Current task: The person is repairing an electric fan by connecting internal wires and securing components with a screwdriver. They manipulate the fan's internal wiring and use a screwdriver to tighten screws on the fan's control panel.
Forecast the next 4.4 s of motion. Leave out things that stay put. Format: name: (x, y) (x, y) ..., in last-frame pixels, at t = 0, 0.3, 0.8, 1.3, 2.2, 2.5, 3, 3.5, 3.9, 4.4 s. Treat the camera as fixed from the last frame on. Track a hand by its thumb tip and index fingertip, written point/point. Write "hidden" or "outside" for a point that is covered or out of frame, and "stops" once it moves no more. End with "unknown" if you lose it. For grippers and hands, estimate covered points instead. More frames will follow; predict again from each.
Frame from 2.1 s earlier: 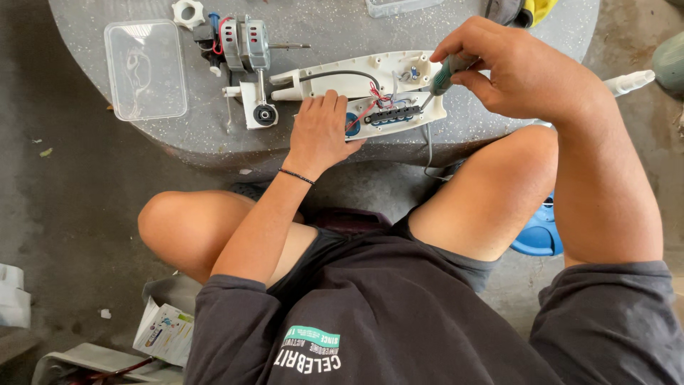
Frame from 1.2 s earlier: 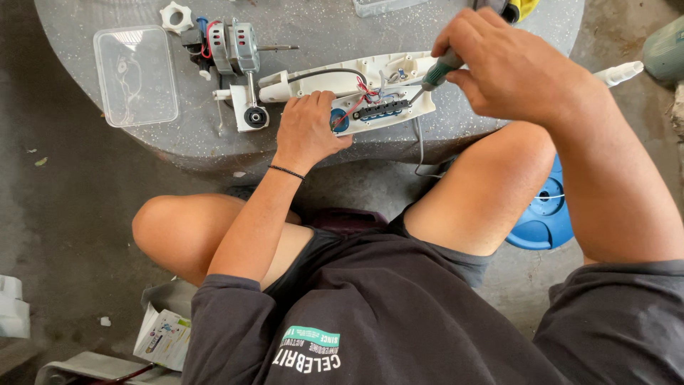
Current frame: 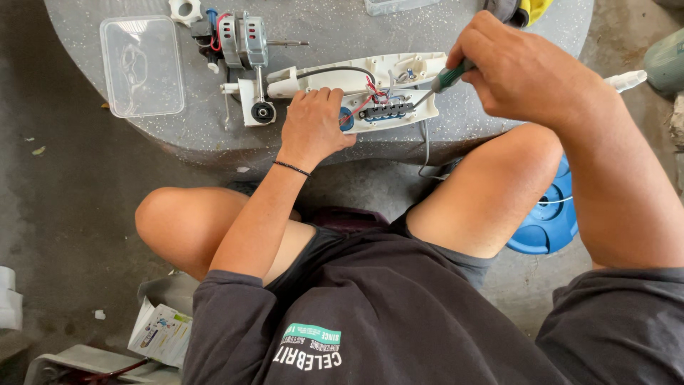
green-handled screwdriver: (445, 80) (444, 79) (464, 58) (494, 75) (493, 47) stops
left hand: (350, 136)/(337, 106) (349, 135)/(337, 104) (352, 135)/(339, 103) (347, 114)/(345, 147) (345, 119)/(338, 156) (350, 116)/(325, 105) (366, 121)/(333, 106) (372, 118)/(339, 99) (348, 143)/(348, 93) (347, 119)/(387, 107)
right hand: (467, 80)/(457, 62) (459, 78)/(455, 55) (502, 57)/(506, 39) (523, 53)/(532, 49) (427, 97)/(419, 78) (432, 83)/(427, 77) (431, 87)/(425, 79) (433, 84)/(427, 77) (421, 105)/(433, 77) (439, 98)/(437, 75)

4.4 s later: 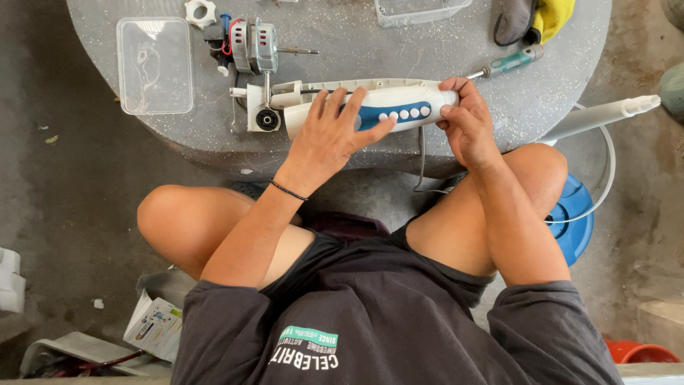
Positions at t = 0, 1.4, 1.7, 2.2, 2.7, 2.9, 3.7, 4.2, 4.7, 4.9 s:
green-handled screwdriver: (501, 65) (501, 65) (501, 65) (501, 65) (501, 65) (501, 65) (521, 81) (409, 118) (382, 111) (384, 110)
white and blue fan control panel cover: (371, 111) (377, 115) (377, 115) (377, 116) (377, 131) (373, 137) stops
left hand: (355, 125)/(395, 117) (360, 129)/(394, 106) (360, 130)/(384, 99) (357, 132)/(382, 98) (358, 143)/(359, 140) (355, 153)/(357, 152) (361, 163)/(357, 129) (370, 160)/(359, 136) (365, 157)/(361, 138) (365, 157)/(361, 139)
right hand: (447, 110)/(447, 86) (422, 117)/(447, 90) (434, 113)/(449, 89) (449, 111)/(457, 83) (436, 153)/(442, 141) (478, 122)/(477, 101) (526, 104)/(536, 76) (422, 118)/(447, 88) (381, 116)/(401, 83) (384, 114)/(404, 82)

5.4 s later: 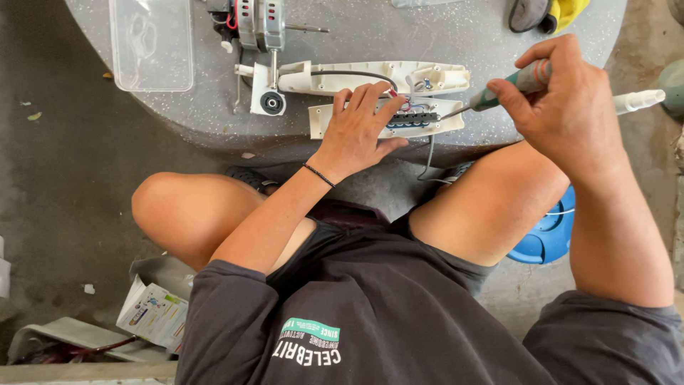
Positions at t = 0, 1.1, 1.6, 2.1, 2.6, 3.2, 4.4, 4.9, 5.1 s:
right hand: (493, 85)/(531, 64) (484, 96)/(524, 78) (479, 95)/(518, 75) (476, 94)/(511, 76) (477, 77)/(533, 80) (495, 84)/(525, 85) (487, 88)/(519, 88) stops

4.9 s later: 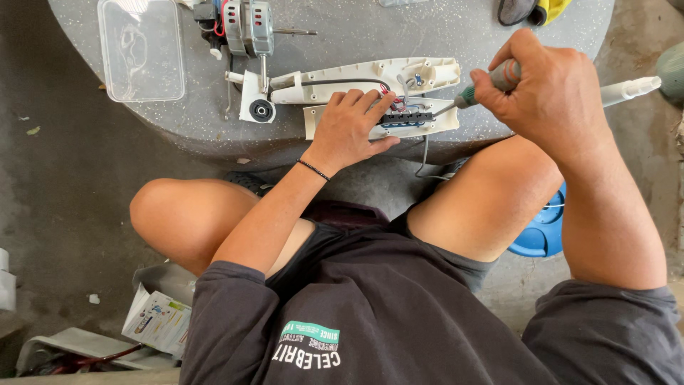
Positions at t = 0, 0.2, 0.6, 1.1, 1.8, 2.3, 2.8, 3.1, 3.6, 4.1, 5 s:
green-handled screwdriver: (471, 94) (470, 94) (472, 91) (470, 92) (465, 95) (483, 108) (449, 115) (443, 114) (451, 104) (557, 40) (439, 146)
white and blue fan control panel cover: (382, 119) (382, 118) (381, 118) (381, 119) (381, 118) (383, 118) (381, 119) (377, 120) (376, 119) (378, 116) (325, 146)
left hand: (394, 140)/(391, 93) (394, 139)/(392, 92) (394, 140)/(392, 93) (395, 140)/(392, 93) (394, 140)/(390, 91) (382, 150)/(376, 89) (361, 145)/(355, 127) (359, 145)/(353, 129) (375, 146)/(356, 111) (384, 156)/(358, 146) (380, 162)/(320, 150)
right hand: (475, 76)/(508, 75) (474, 78)/(505, 75) (472, 76)/(516, 76) (470, 95)/(494, 73) (475, 104)/(471, 73) (467, 116)/(469, 99) (435, 120)/(438, 111) (431, 122)/(436, 114) (438, 111)/(448, 98) (530, 47)/(530, 28) (412, 148)/(407, 144)

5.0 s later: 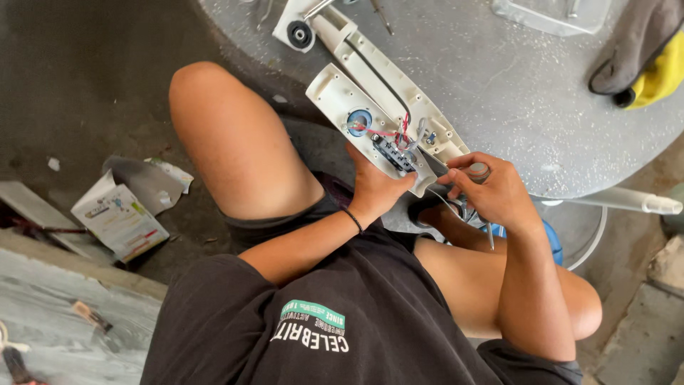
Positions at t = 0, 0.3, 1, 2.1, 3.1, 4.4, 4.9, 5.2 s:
green-handled screwdriver: (479, 184) (478, 184) (544, 133) (456, 107) (455, 107) (464, 103) stops
white and blue fan control panel cover: (371, 129) (373, 118) (385, 111) (401, 98) (403, 97) stops
left hand: (413, 170)/(366, 131) (407, 167)/(366, 119) (403, 170)/(372, 121) (399, 164)/(377, 126) (396, 163)/(375, 126) (395, 161)/(376, 124) stops
right hand: (454, 173)/(449, 167) (451, 178)/(442, 162) (613, 90)/(598, 98) (462, 125)/(505, 109) (473, 135)/(496, 108) (485, 121)/(510, 89) (486, 123)/(495, 95) (494, 126)/(482, 105)

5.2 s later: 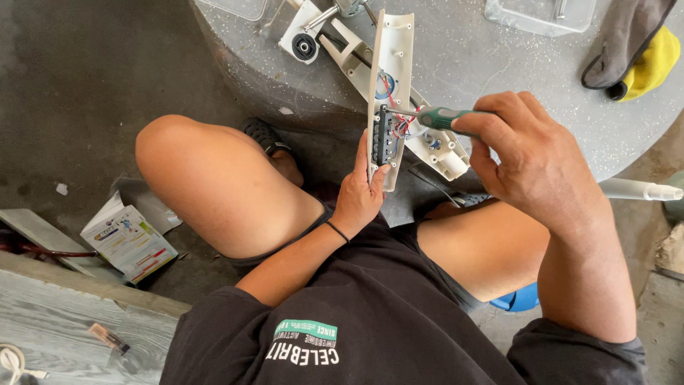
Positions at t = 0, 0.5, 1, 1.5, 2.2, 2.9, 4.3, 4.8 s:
green-handled screwdriver: (441, 118) (442, 118) (475, 115) (583, 75) (497, 105) (485, 135) stops
white and blue fan control panel cover: (390, 102) (389, 100) (414, 93) (406, 94) stops
left hand: (386, 166)/(363, 129) (385, 165)/(362, 130) (388, 166)/(383, 140) (390, 165)/(389, 149) (395, 170)/(391, 142) (401, 172)/(394, 143) (404, 151)/(405, 137) (408, 162)/(399, 141)
right hand: (478, 139)/(464, 121) (457, 140)/(476, 110) (492, 123)/(530, 100) (611, 104)/(612, 102) (502, 128)/(521, 118) (414, 182)/(419, 162) (424, 187)/(423, 179) (422, 187)/(419, 178)

